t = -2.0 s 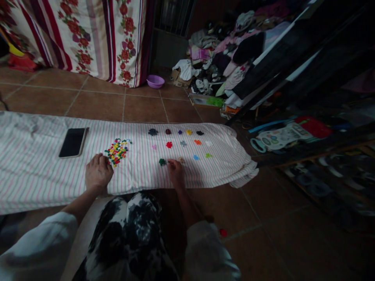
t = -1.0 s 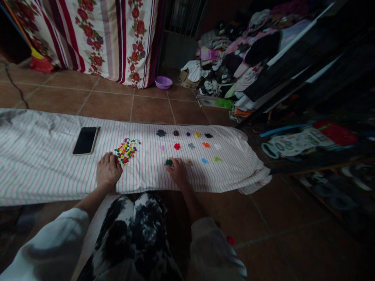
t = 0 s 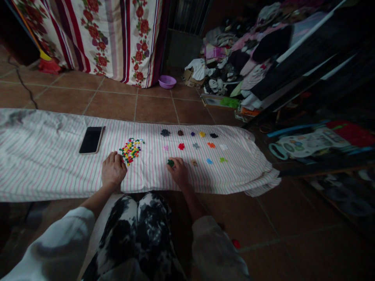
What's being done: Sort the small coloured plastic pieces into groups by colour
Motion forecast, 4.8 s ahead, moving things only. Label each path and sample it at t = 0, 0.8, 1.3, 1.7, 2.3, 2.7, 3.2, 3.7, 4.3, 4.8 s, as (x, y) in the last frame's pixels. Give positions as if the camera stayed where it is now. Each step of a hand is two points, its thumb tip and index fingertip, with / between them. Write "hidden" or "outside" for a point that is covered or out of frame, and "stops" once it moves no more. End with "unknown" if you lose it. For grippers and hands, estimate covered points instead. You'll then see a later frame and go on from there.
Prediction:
right hand: (168, 165)/(169, 160) (167, 164)/(167, 160) (172, 162)/(170, 158) (178, 162)/(176, 158) (139, 154)/(134, 150) (139, 154)/(135, 150) (135, 155)/(134, 153) stops

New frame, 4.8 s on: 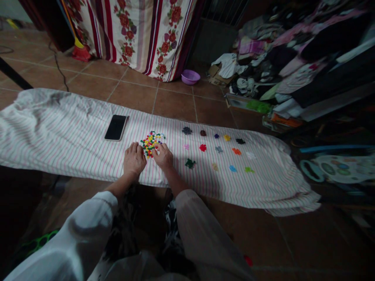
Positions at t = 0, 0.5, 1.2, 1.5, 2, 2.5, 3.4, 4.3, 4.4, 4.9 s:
small dark green plastic piece: hidden (152, 152) (156, 147) (161, 148) (187, 157) (194, 161) hidden hidden hidden hidden
right hand: (155, 149)/(154, 147) (154, 150)/(154, 148) (156, 147)/(156, 147) (161, 149)/(161, 150) (188, 159)/(189, 158) (198, 164)/(195, 161) (186, 164)/(184, 160) (186, 163)/(183, 161) (186, 163)/(183, 161) (186, 164)/(186, 157)

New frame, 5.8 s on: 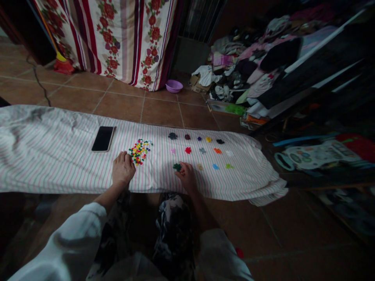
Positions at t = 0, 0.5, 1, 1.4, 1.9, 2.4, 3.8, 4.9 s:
small pink plastic piece: hidden hidden hidden hidden hidden hidden (138, 147) (173, 148)
right hand: (176, 171)/(178, 162) (176, 167)/(177, 162) (157, 161)/(152, 156) (151, 156)/(145, 147) (150, 155)/(143, 149) (138, 149)/(136, 147) (139, 149)/(138, 148) (176, 150)/(171, 147)

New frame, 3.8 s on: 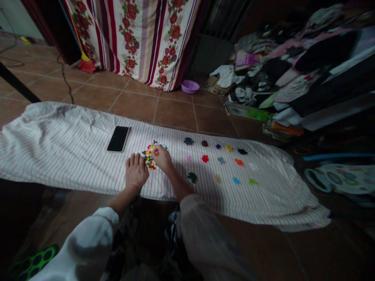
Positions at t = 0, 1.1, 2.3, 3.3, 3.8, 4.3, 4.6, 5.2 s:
small pink plastic piece: (152, 151) (188, 154) (187, 155) hidden hidden hidden hidden hidden
small pink plastic piece: hidden hidden hidden hidden (154, 143) (162, 145) (181, 149) (188, 156)
right hand: (153, 153)/(152, 152) (191, 157)/(185, 154) (188, 155)/(185, 152) (157, 144)/(154, 146) (155, 142)/(154, 144) (162, 148)/(160, 146) (183, 151)/(179, 150) (189, 158)/(186, 155)

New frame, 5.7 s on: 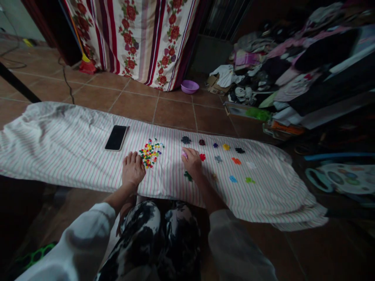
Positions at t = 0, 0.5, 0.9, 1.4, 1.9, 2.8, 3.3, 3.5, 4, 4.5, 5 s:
pile of mixed coloured plastic pieces: (151, 153) (151, 153) (151, 153) (155, 149) (158, 148) (160, 158) (160, 158) (158, 159) stops
left hand: (142, 164)/(141, 157) (141, 163)/(141, 156) (149, 172)/(143, 156) (156, 157)/(152, 143) (162, 148)/(163, 141) (156, 160)/(161, 153) (158, 160)/(163, 156) (153, 165)/(159, 158) (152, 169)/(155, 155) (158, 165)/(161, 153) (151, 170)/(155, 158)
right hand: (183, 155)/(181, 149) (166, 159)/(163, 153) stops

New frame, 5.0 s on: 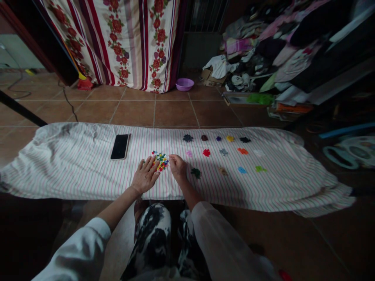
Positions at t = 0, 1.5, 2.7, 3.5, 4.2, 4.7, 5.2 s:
small pink plastic piece: hidden hidden hidden hidden (154, 158) (169, 156) (188, 153)
left hand: (157, 173)/(160, 161) (145, 169)/(143, 161) stops
right hand: (172, 159)/(168, 157) (172, 159)/(168, 158) (166, 160)/(163, 157) (149, 158)/(149, 159) (155, 159)/(154, 159) (171, 158)/(167, 157) (191, 156)/(187, 154)

